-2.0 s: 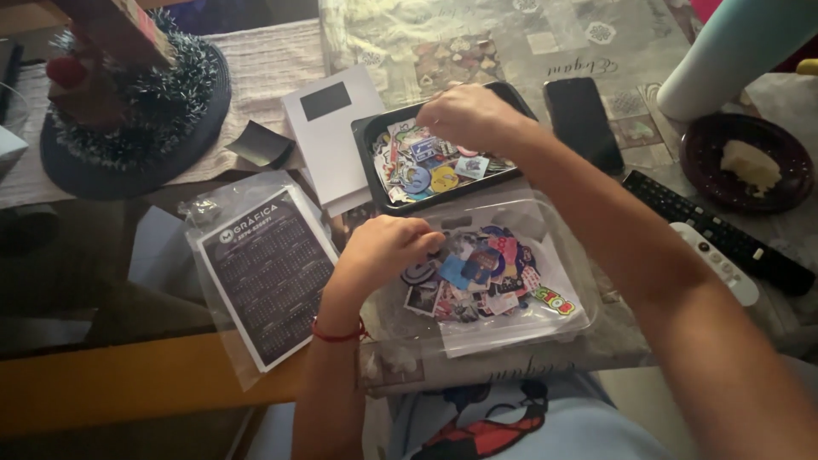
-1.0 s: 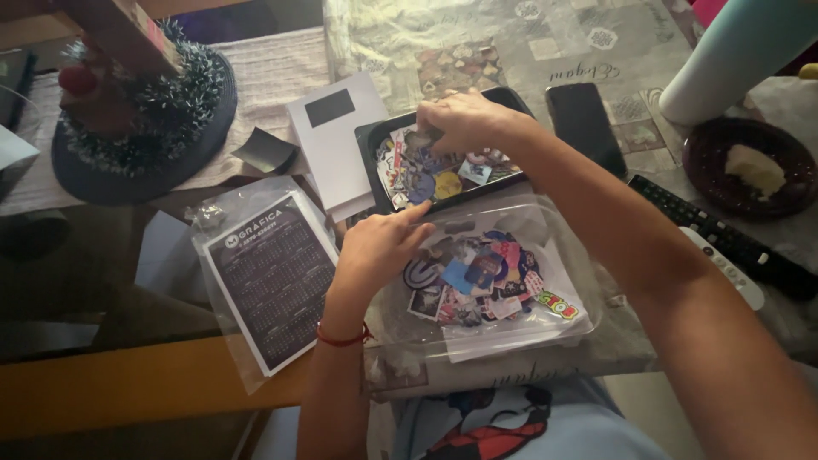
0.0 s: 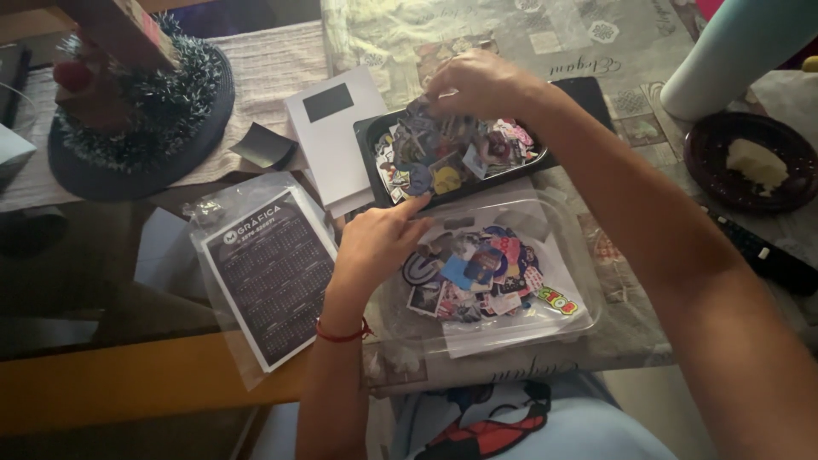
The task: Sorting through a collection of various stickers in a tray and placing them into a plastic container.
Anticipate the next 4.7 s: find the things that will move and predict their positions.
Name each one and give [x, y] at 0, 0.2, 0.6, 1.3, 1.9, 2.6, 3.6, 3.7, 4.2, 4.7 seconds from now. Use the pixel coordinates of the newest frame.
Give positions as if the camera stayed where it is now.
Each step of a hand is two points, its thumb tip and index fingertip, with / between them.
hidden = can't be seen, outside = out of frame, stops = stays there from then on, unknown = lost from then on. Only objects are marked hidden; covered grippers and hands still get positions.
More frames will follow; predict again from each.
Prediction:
small bunch of assorted stickers: [435, 118] [425, 109] [430, 97] [441, 211] [449, 222] [459, 232] [440, 208] [446, 212] [451, 219] [430, 202]
green Monster logo sticker: hidden hidden hidden [431, 194] [440, 206] [458, 204] [520, 267] stops
blue rectangular sign sticker: hidden hidden hidden [440, 199] [458, 213] [466, 223] [443, 194] [450, 200] [457, 207] [433, 187]
left hand: [427, 220]/[427, 199] [427, 219]/[427, 198] [413, 190]/[409, 190] [459, 227]/[456, 216] [458, 245]/[464, 231] [456, 246]/[455, 242] [440, 219]/[451, 209] [446, 226]/[456, 217] [446, 231]/[457, 219] [430, 212]/[440, 203]
right hand: [429, 108]/[428, 107] [427, 94]/[425, 95] [443, 84]/[449, 100] [474, 205]/[473, 196] [482, 207]/[485, 199] [484, 195]/[483, 191] [509, 231]/[510, 224] [503, 211]/[502, 205] [496, 201]/[497, 199] [498, 212]/[497, 211]

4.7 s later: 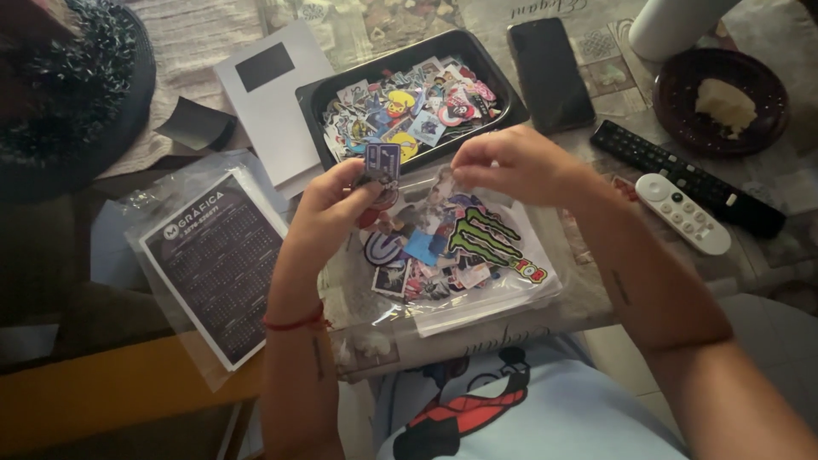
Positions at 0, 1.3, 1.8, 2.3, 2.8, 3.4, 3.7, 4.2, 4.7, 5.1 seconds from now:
small bunch of assorted stickers: [381, 176] [370, 212] [388, 213] [364, 185] [365, 187] [368, 185] [368, 183] [370, 184] [376, 186] [385, 184]
blue rectangular sign sticker: [382, 160] [374, 204] [403, 190] [421, 189] stops
left hand: [382, 188]/[392, 177] [359, 220]/[369, 210] [392, 215]/[400, 198] [364, 192]/[372, 178] [362, 192]/[375, 173] [358, 196]/[378, 170] [359, 193]/[376, 168] [362, 192]/[376, 169] [369, 196]/[384, 175] [379, 196]/[391, 176]
right hand: [456, 180]/[456, 179] [441, 204]/[428, 194] [426, 196]/[420, 181] [443, 187]/[433, 175] [446, 193]/[429, 176] [448, 188]/[429, 173] [449, 185]/[429, 170] [448, 186]/[428, 171] stops

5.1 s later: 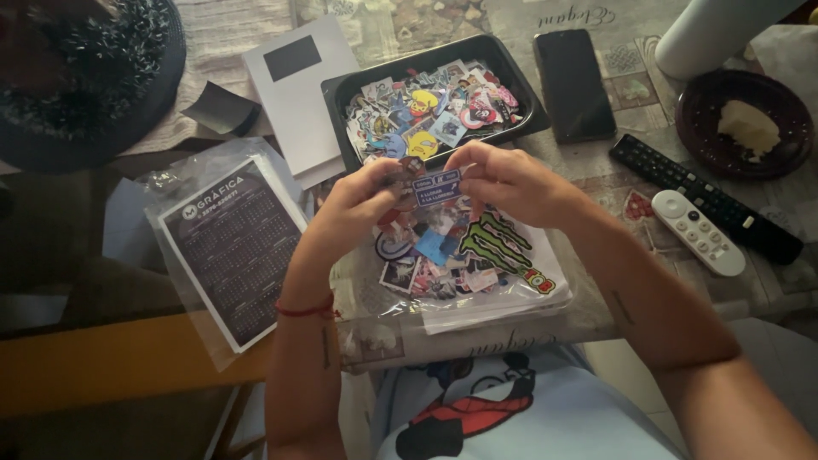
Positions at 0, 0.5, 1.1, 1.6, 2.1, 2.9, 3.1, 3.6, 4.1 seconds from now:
small bunch of assorted stickers: [404, 183] [405, 182] [408, 181] [403, 178] [383, 175] [397, 181] [402, 185] [421, 206] [407, 196]
blue rectangular sign sticker: [436, 189] [435, 195] [434, 200] [437, 195] [442, 196] [439, 208] [442, 216] stops
Powerpuff Girl sticker: hidden hidden hidden hidden [384, 178] [399, 181] [403, 185] [425, 202] [435, 197]
left hand: [398, 195]/[411, 176] [413, 198]/[412, 184] [416, 201]/[413, 186] [406, 190]/[408, 183] [384, 176]/[390, 170] [391, 186]/[405, 168] [396, 191]/[407, 169] [423, 213]/[436, 195] [412, 203]/[422, 186]
right hand: [464, 191]/[444, 178] [461, 194]/[445, 183] [457, 190]/[452, 185] [460, 188]/[458, 185] [462, 187]/[460, 187] [459, 196]/[456, 195] [462, 196]/[455, 191] [449, 195]/[444, 179] [456, 194]/[447, 165]

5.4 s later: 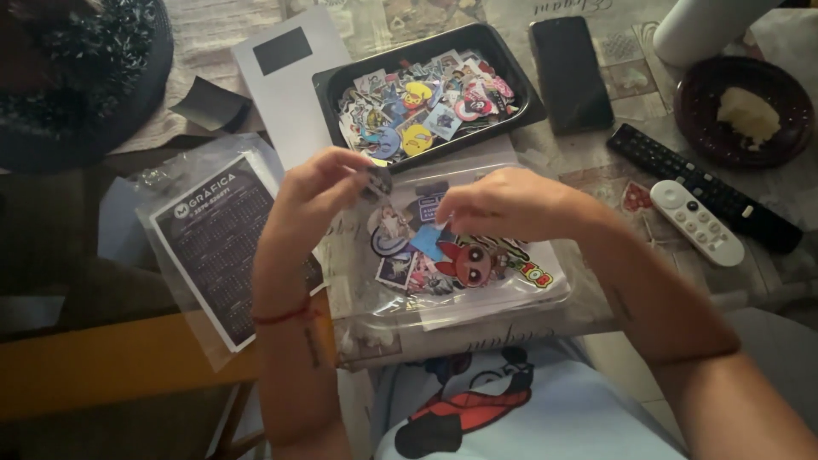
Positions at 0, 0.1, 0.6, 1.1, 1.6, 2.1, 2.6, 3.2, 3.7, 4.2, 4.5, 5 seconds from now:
small bunch of assorted stickers: [376, 181] [381, 207] hidden hidden hidden hidden hidden hidden hidden hidden hidden hidden
large bunch of assorted stickers: hidden hidden hidden hidden hidden hidden hidden hidden [430, 93] [387, 43] [401, 102] [405, 175]
left hand: [364, 178]/[373, 163] [374, 197]/[385, 187] [404, 236]/[405, 228] [409, 223]/[407, 222] [409, 223]/[384, 240] [409, 223]/[399, 238] [410, 223]/[406, 236] [410, 222]/[410, 232] [410, 217]/[416, 216] [383, 172]/[390, 160] [372, 158]/[345, 110] [413, 189]/[418, 172]
right hand: [456, 228]/[444, 213] [454, 217]/[450, 205] [476, 152]/[465, 141] [402, 114]/[390, 110] [384, 105]/[360, 109] [409, 143]/[377, 110] [425, 123]/[403, 100] [428, 81]/[413, 83] [424, 104]/[426, 94] [398, 9]/[402, 14] [426, 76]/[419, 82] [438, 147]/[435, 122]

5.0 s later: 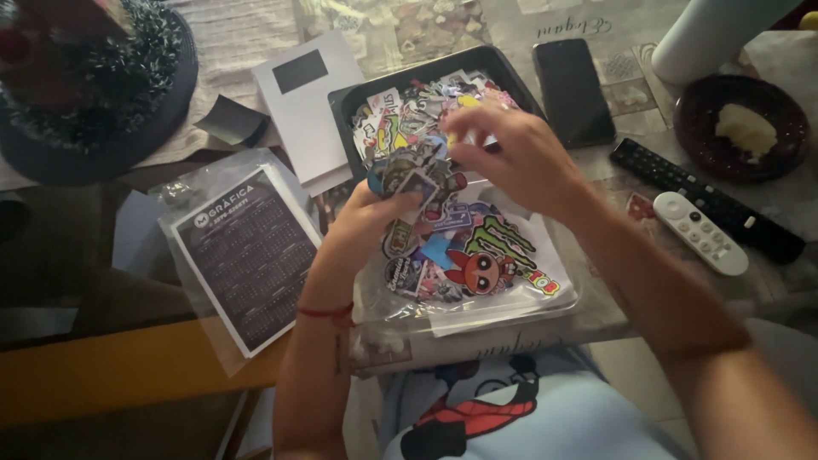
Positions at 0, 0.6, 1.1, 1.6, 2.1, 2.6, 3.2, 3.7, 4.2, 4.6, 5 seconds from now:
large bunch of assorted stickers: [415, 189] [425, 195] [420, 186] [417, 187] [394, 171] [425, 191] [434, 196] [419, 202] [395, 200] stops
white-framed blue photo sticker: [417, 189] [434, 197] [432, 195] [435, 205] [483, 243] [498, 270] stops
yellow and white graphic sticker: hidden hidden hidden hidden hidden [433, 177] [441, 180] [447, 166] [483, 240] [491, 249] [491, 249]
pink cartoon character sticker: hidden hidden hidden hidden [422, 168] [442, 182] [470, 203] [474, 202] [459, 213] stops
left hand: [423, 203]/[428, 186] [443, 213]/[447, 208] [425, 192]/[442, 199] [414, 190]/[430, 206] [376, 175]/[392, 175] [425, 192]/[441, 193] [437, 226]/[443, 193] [427, 216]/[430, 179] [404, 225]/[411, 189] [404, 219]/[408, 187] [398, 220]/[400, 189]
right hand: [447, 163]/[444, 139] [438, 212]/[459, 175] [445, 186]/[463, 169] [444, 198]/[455, 185] [473, 228]/[470, 220] [460, 196]/[466, 175] [471, 168]/[470, 174] [499, 153]/[482, 137] [508, 206]/[497, 209] [498, 213]/[501, 206] [472, 209]/[468, 211]

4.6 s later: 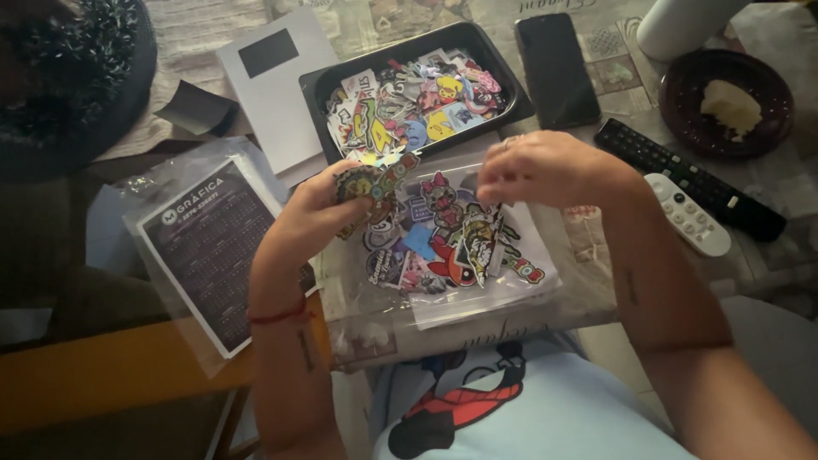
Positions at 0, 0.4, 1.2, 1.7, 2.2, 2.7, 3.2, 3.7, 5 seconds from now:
large bunch of assorted stickers: [373, 185] [369, 185] [319, 160] [332, 161] [315, 154] [312, 152] [364, 175] [377, 176] [416, 205]
yellow and white graphic sticker: [479, 238] [479, 238] [479, 238] [458, 247] [470, 243] stops
pink cartoon character sticker: [441, 202] [438, 205] [415, 236] [415, 236] [415, 236] [415, 236] [415, 236] [415, 236] hidden
The Doctor lettering sticker: [395, 172] [390, 174] [337, 136] [355, 139] [332, 129] [329, 124] [389, 145] [432, 170] [425, 271]
left hand: [382, 209]/[385, 174] [376, 209]/[377, 176] [322, 173]/[321, 145] [334, 174]/[333, 145] [324, 165]/[321, 137] [318, 159]/[316, 138] [371, 182]/[376, 163] [377, 174]/[389, 159] [424, 223]/[429, 200]
right hand: [479, 200]/[483, 192] [452, 196]/[449, 198] [440, 199]/[430, 195] [468, 240]/[451, 213] [466, 223]/[450, 213] [397, 156]/[403, 153] [427, 189]/[434, 173] [452, 164]/[451, 154] [429, 195]/[436, 181]

